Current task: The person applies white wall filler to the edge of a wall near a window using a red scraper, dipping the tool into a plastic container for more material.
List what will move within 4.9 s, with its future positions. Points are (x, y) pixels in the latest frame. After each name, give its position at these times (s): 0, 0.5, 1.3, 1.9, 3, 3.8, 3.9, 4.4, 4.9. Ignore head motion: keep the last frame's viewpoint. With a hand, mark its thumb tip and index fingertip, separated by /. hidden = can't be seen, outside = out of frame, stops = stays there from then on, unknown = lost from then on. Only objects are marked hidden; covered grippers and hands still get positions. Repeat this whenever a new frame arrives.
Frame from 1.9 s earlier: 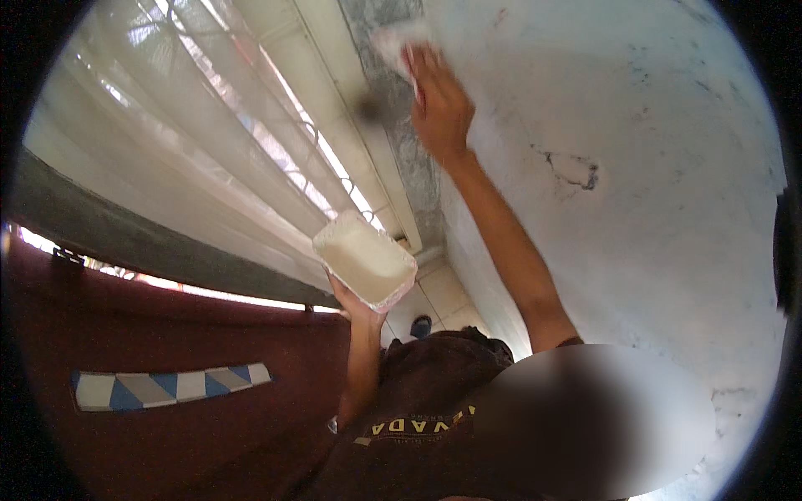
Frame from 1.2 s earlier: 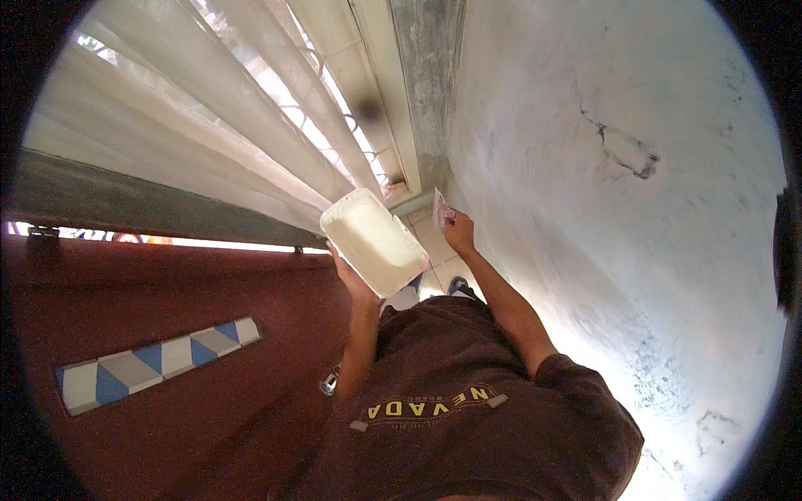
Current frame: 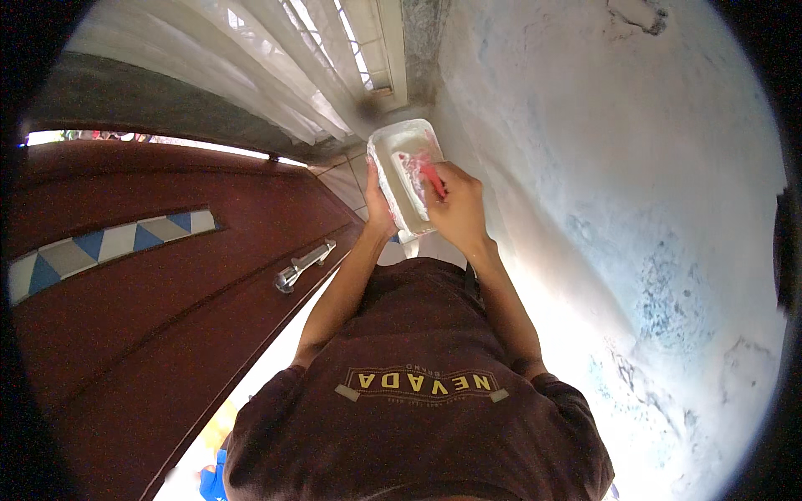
plastic container of white filler: (403, 169) (401, 196) (386, 231) (380, 236) (381, 220) (385, 182) (388, 183) (389, 173) (395, 182)
red scraper: (420, 179) (451, 204) (435, 113) (434, 84) (420, 78) (399, 168) (400, 168) (390, 174) (416, 164)
left hand: (366, 160)/(404, 151) (367, 180)/(405, 173) (360, 229)/(376, 221) (364, 231)/(370, 230) (378, 209)/(385, 210) (356, 174)/(377, 170) (358, 173)/(380, 170) (362, 174)/(385, 168) (364, 178)/(385, 171)
right hand: (428, 181)/(432, 175) (472, 212)/(469, 197) (440, 108)/(434, 107) (436, 88)/(438, 88) (422, 82)/(431, 69) (405, 168)/(406, 161) (405, 169)/(405, 162) (393, 174)/(395, 172) (421, 165)/(420, 161)

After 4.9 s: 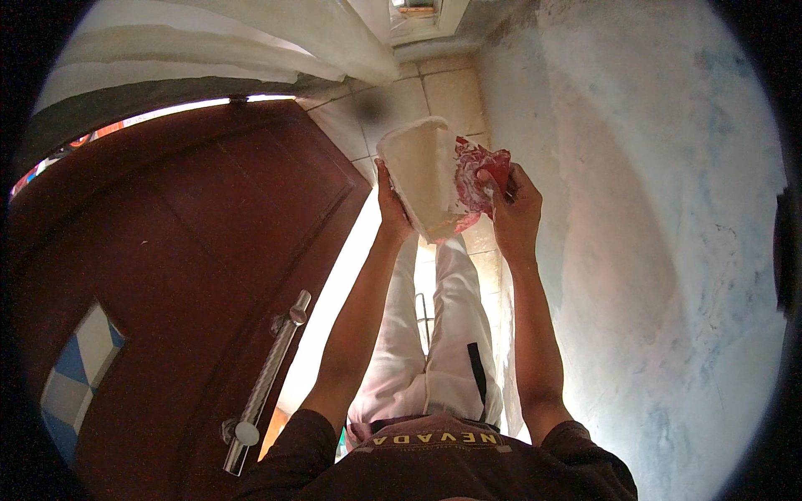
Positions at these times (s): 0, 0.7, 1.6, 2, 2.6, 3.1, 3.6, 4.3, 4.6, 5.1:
plastic container of white filler: (426, 178) (439, 170) (444, 169) (431, 153) (395, 153) (397, 158) (394, 149) stops
red scraper: (477, 177) (471, 178) (494, 175) (505, 131) outside (516, 30) (480, 28) (496, 32) (529, 17) (484, 24)
left hand: (375, 164)/(413, 152) (387, 155)/(428, 145) (396, 145)/(439, 143) (385, 140)/(422, 133) (354, 141)/(389, 137) (354, 145)/(391, 137) (358, 138)/(397, 128) (359, 138)/(400, 128) (353, 141)/(390, 133) (355, 139)/(392, 131)
right hand: (486, 182)/(485, 173) (476, 180)/(481, 185) (517, 175)/(512, 166) (524, 139)/(514, 135) (500, 11)/outside (500, 38)/(516, 28) (478, 34)/(492, 26) (478, 46)/(499, 31) (507, 27)/(535, 18) (477, 36)/(489, 33)

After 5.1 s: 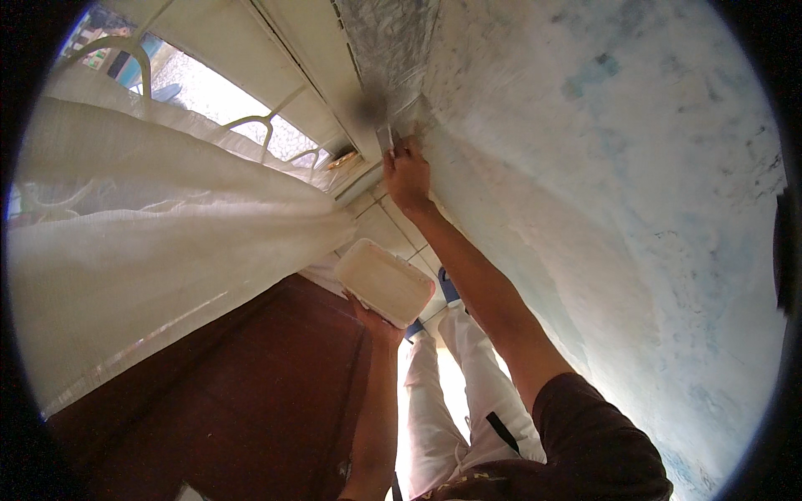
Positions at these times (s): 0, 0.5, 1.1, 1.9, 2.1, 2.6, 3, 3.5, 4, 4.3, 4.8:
red scraper: (390, 135) (402, 105) (374, 127) (408, 134) (413, 100) (419, 128) (369, 155) (396, 121) (398, 111) (416, 120) (408, 132)
right hand: (391, 150)/(398, 141) (389, 131)/(406, 107) (361, 157)/(371, 133) (395, 151)/(403, 138) (403, 117)/(411, 105) (402, 149)/(407, 141) (371, 163)/(375, 159) (387, 144)/(395, 134) (383, 136)/(390, 129) (407, 135)/(412, 134) (401, 146)/(406, 136)

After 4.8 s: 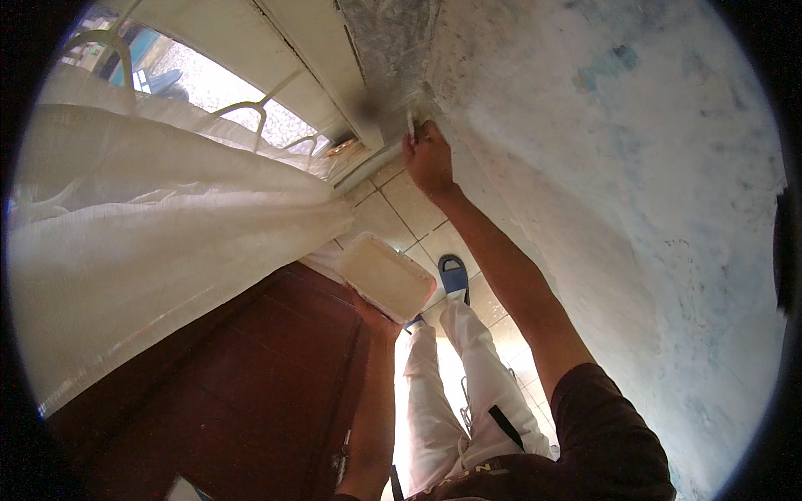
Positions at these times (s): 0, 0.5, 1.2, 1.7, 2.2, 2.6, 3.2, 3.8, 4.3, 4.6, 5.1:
red scraper: (412, 120) (387, 137) (421, 118) (397, 136) (403, 116) (404, 100) (411, 117) (428, 103) (411, 95) (419, 73) (411, 107)
left hand: (349, 282)/(376, 255) (350, 285)/(375, 261) (348, 287)/(372, 264) (348, 288)/(375, 264) (345, 293)/(370, 268) (347, 290)/(372, 266) (349, 291)/(373, 268) (351, 287)/(378, 262) (350, 295)/(376, 272) (353, 293)/(380, 271) unknown
right hand: (405, 135)/(410, 124) (385, 145)/(391, 140) (412, 134)/(417, 128) (392, 154)/(397, 150) (416, 104)/(404, 109) (419, 90)/(404, 102) (419, 108)/(410, 116) (445, 97)/(435, 95) (429, 78)/(420, 83) (441, 64)/(426, 68) (426, 97)/(416, 99)

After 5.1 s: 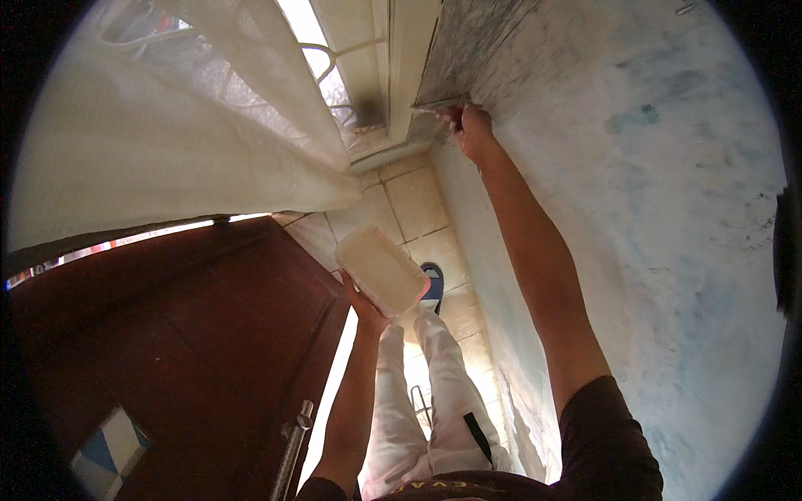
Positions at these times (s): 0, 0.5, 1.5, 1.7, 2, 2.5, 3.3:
red scraper: (445, 110) (476, 106) (481, 101) (447, 142) (437, 119) (455, 145) (420, 137)
right hand: (461, 104)/(452, 103) (493, 113)/(480, 116) (503, 107)/(491, 106) (460, 142)/(453, 146) (448, 114)/(437, 116) (456, 149)/(460, 152) (414, 152)/(426, 135)

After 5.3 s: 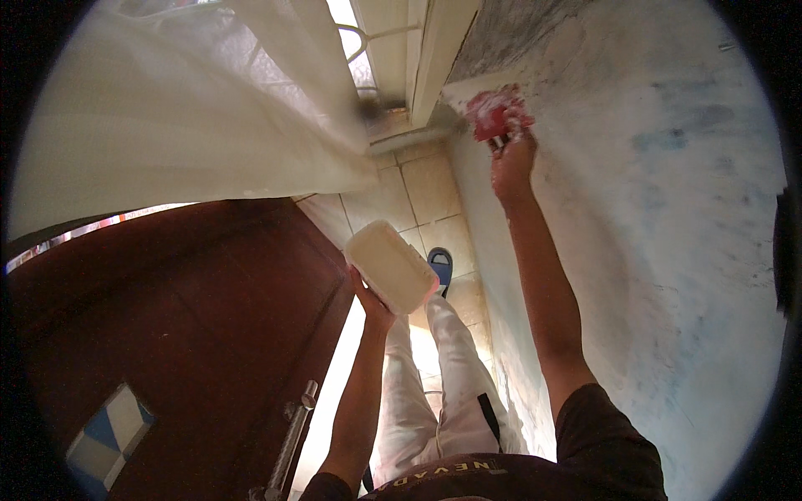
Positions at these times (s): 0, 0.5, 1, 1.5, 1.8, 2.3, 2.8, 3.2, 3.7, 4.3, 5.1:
red scraper: (491, 109) (461, 134) (470, 109) (476, 97) (456, 135) (483, 90) (474, 100) (488, 78) (481, 75) (484, 72) (475, 92)
right hand: (514, 117)/(506, 108) (483, 129)/(470, 128) (480, 104)/(476, 110) (491, 105)/(474, 97) (478, 132)/(462, 131) (504, 86)/(491, 82) (491, 101)/(485, 102) (504, 87)/(483, 78) (494, 78)/(477, 69) (497, 77)/(482, 69) (492, 86)/(475, 87)

